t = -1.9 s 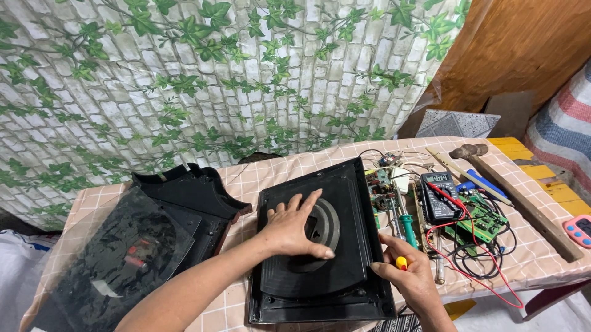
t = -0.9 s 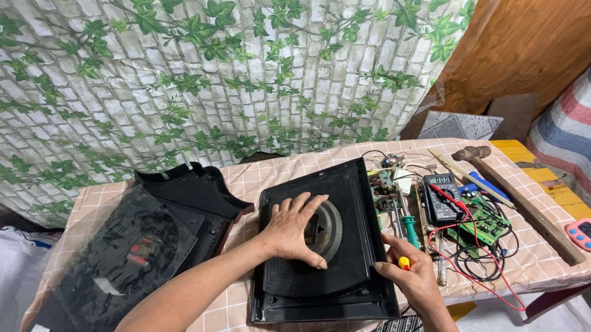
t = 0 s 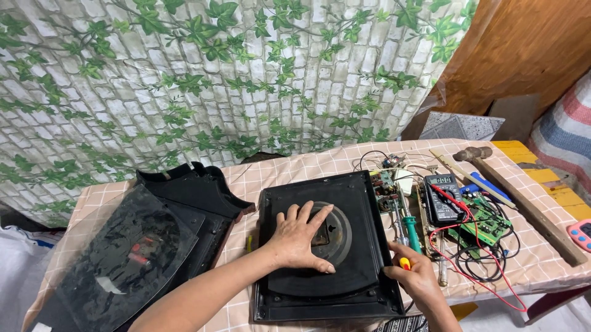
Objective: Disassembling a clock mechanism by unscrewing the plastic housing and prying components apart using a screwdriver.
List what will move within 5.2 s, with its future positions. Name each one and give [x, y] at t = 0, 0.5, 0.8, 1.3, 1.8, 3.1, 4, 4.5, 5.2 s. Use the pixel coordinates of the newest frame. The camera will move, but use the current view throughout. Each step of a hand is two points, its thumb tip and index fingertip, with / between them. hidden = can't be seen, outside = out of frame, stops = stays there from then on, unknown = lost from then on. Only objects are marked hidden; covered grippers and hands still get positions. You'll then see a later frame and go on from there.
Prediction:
small yellow and red screwdriver: [404, 264] [398, 263] [393, 265] [433, 247] hidden [389, 256] stops
left hand: [332, 272]/[331, 205] [329, 273]/[326, 216] [329, 273]/[324, 217] [328, 271]/[316, 217] [309, 269]/[294, 219] [277, 249]/[271, 229] [273, 249]/[268, 230] [277, 243]/[272, 224] [310, 225]/[312, 212]
right hand: [385, 269]/[386, 244] [383, 269]/[384, 250] [379, 271]/[379, 252] [416, 238]/[413, 215] [384, 254]/[384, 249] outside outside outside/[425, 326] [397, 253]/[408, 237]

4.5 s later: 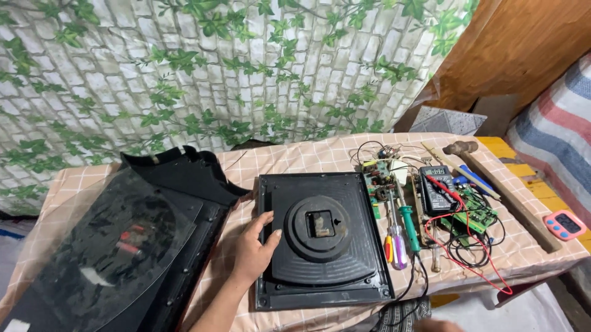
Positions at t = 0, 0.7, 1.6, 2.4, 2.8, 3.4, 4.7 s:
clear purple-handled screwdriver: [394, 228] [395, 228] [401, 265] [349, 216] [334, 215] [323, 214] [327, 204]
left hand: [278, 231]/[272, 212] [310, 213]/[312, 201] [308, 215]/[312, 202] [306, 218]/[310, 217] [303, 219]/[308, 219] [303, 219]/[308, 219] [312, 226]/[317, 225]
right hand: [420, 322]/[418, 311] [393, 242]/[403, 226] [416, 285]/[419, 270] [355, 226]/[356, 213] [337, 221]/[337, 212] [320, 214]/[326, 203] [310, 209]/[333, 202]

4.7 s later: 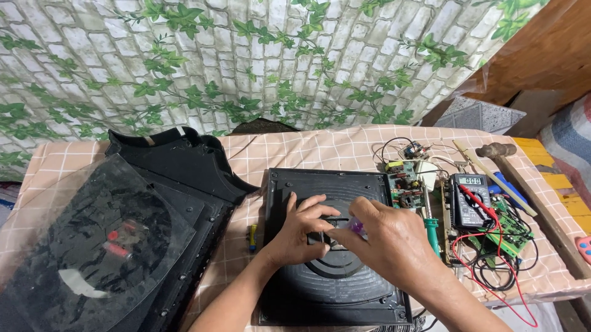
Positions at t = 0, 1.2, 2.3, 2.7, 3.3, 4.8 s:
clear purple-handled screwdriver: [355, 228] [345, 229] [345, 234] [349, 227] [348, 228] [393, 218]
left hand: [333, 248]/[336, 242] [332, 251]/[326, 252] [334, 249]/[330, 250] [335, 252]/[337, 247] [334, 252]/[334, 252] [330, 233]/[339, 231]
right hand: [333, 231]/[363, 224] [332, 242]/[357, 217] [351, 245]/[352, 217] [334, 239]/[370, 225] [336, 241]/[372, 223] [425, 204]/[424, 214]

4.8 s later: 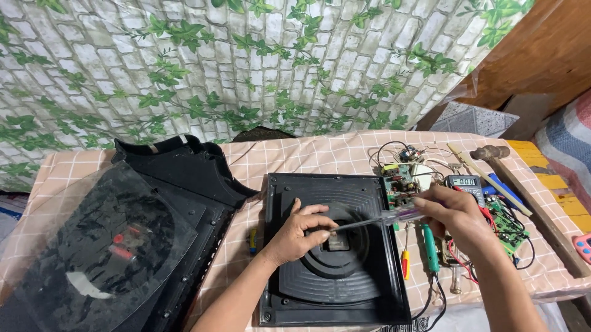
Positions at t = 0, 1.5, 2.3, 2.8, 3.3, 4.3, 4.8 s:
clear purple-handled screwdriver: [388, 218] [402, 227] stops
left hand: [327, 232]/[335, 231] [319, 231]/[319, 232] [317, 225]/[324, 213] stops
right hand: [416, 202]/[417, 211] [405, 248]/[415, 249] [396, 247]/[406, 243] unknown

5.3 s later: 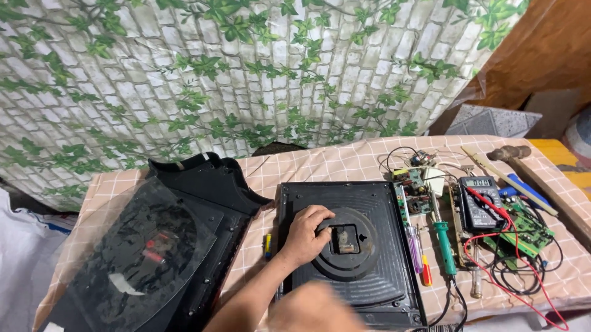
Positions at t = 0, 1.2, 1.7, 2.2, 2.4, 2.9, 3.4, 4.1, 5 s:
green-handled soldering iron: [440, 228] [444, 230] [453, 241] [414, 272] [407, 274] [400, 286] [396, 288] [407, 293] [412, 296]
left hand: [327, 229]/[333, 217] [294, 214]/[292, 207] [289, 216]/[282, 202] [290, 216]/[285, 202] [294, 217]/[287, 203] [311, 223]/[303, 205] [287, 218]/[284, 211] [290, 209]/[289, 212] [297, 220]/[281, 204]
right hand: [298, 306]/[308, 311] [443, 252]/[453, 242] [454, 271]/[464, 252] [426, 302]/[429, 282] [421, 306]/[424, 287] [415, 316]/[413, 294] [414, 318]/[407, 292] [419, 325]/[419, 293] [422, 325]/[424, 294]

